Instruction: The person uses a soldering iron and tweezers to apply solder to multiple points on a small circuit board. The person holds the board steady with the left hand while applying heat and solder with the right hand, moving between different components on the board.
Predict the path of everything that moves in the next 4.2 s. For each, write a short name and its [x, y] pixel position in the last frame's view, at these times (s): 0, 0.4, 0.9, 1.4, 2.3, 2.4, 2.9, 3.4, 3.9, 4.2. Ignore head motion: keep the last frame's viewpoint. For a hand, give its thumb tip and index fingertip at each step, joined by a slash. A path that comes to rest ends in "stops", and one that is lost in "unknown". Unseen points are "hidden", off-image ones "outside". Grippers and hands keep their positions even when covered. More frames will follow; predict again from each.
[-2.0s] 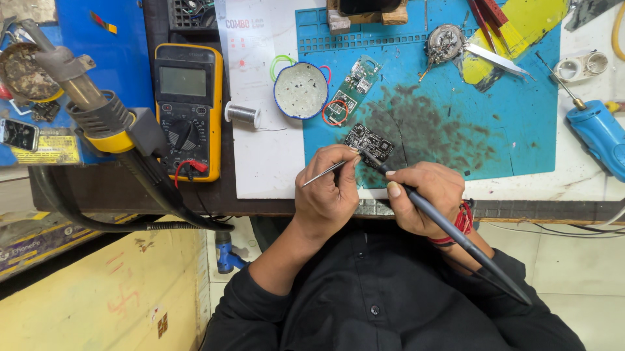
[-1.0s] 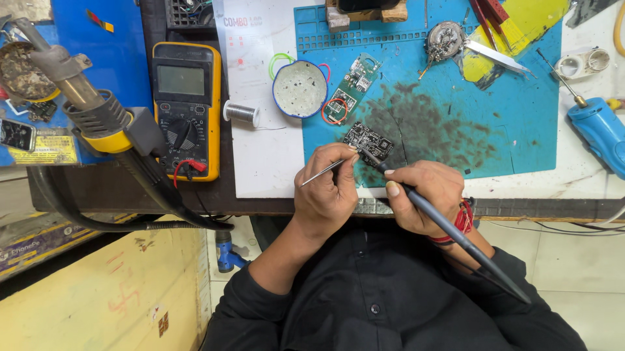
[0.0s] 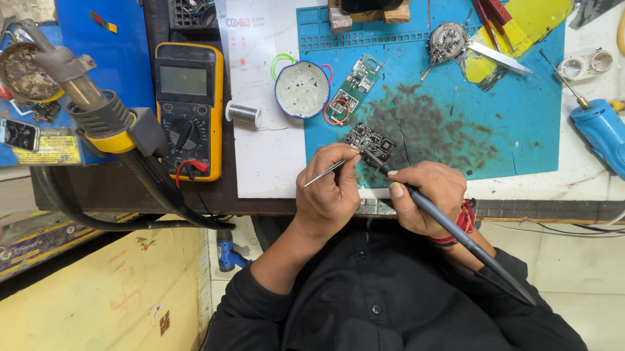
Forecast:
grey soldering iron: [436, 214] [436, 213] [438, 210] [439, 214] [393, 176] [391, 180] [385, 180] [400, 170] [444, 210] [444, 212]
metal tweezers: [331, 170] [332, 169] [330, 170] [334, 169] [324, 170] [318, 173] [302, 173] [311, 171] [334, 172] [336, 172]
left hand: [354, 155]/[348, 151] [355, 157]/[349, 152] [354, 156]/[348, 152] [357, 157]/[351, 152] [352, 155]/[346, 151] [350, 156]/[342, 151] [334, 160]/[324, 154] [347, 158]/[335, 152] [365, 162]/[359, 156] [365, 161]/[358, 156]
right hand: [394, 179]/[398, 174] [393, 179]/[397, 174] [401, 176]/[408, 168] [396, 180]/[401, 176] [378, 170]/[380, 139] [371, 167]/[382, 137] [372, 167]/[371, 135] [364, 169]/[396, 130] [409, 175]/[416, 173] [404, 175]/[413, 175]

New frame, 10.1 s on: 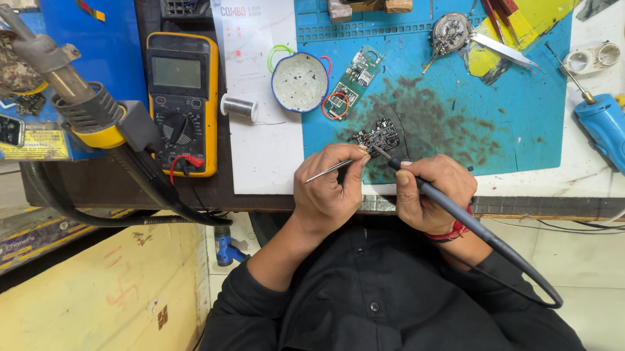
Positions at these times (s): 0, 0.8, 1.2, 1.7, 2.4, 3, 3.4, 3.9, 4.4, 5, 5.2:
grey soldering iron: [446, 204] [444, 203] [446, 201] [446, 201] [446, 202] [444, 203] [444, 203] [445, 201] [444, 202] [445, 201] [462, 192]
right hand: [397, 166]/[409, 167] [398, 167]/[408, 166] [400, 165]/[411, 167] [400, 165]/[411, 166] [400, 166]/[411, 167] [398, 166]/[409, 166] [398, 165]/[409, 166] [401, 165]/[411, 166] [400, 165]/[411, 167] [401, 165]/[411, 167] [435, 159]/[442, 140]

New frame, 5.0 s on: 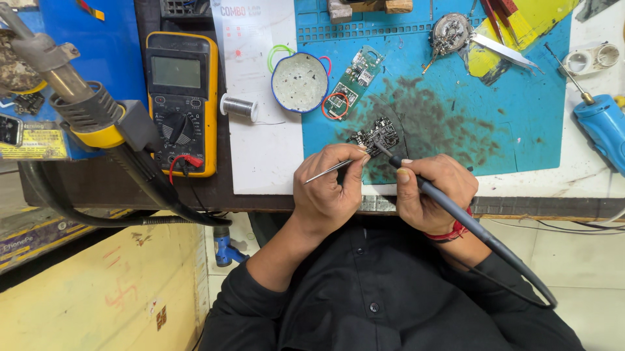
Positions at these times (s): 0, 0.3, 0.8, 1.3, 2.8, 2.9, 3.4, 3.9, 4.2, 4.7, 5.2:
grey soldering iron: [444, 202] [462, 193] [451, 99] [440, 9] [442, 197] [448, 198] [444, 202] [442, 203] [443, 202] [447, 199] [446, 199]
metal tweezers: [335, 168] [338, 165] [296, 154] [279, 149] [329, 155] [330, 156] [331, 159] [331, 159] [332, 160] [332, 161] [335, 165]
left hand: [364, 157]/[357, 153] [363, 155]/[356, 150] [327, 144]/[318, 140] [302, 140]/[294, 134] [361, 145]/[355, 138] [362, 146]/[356, 140] [362, 150]/[356, 143] stops
right hand: [401, 166]/[411, 167] [435, 159]/[442, 141] unknown

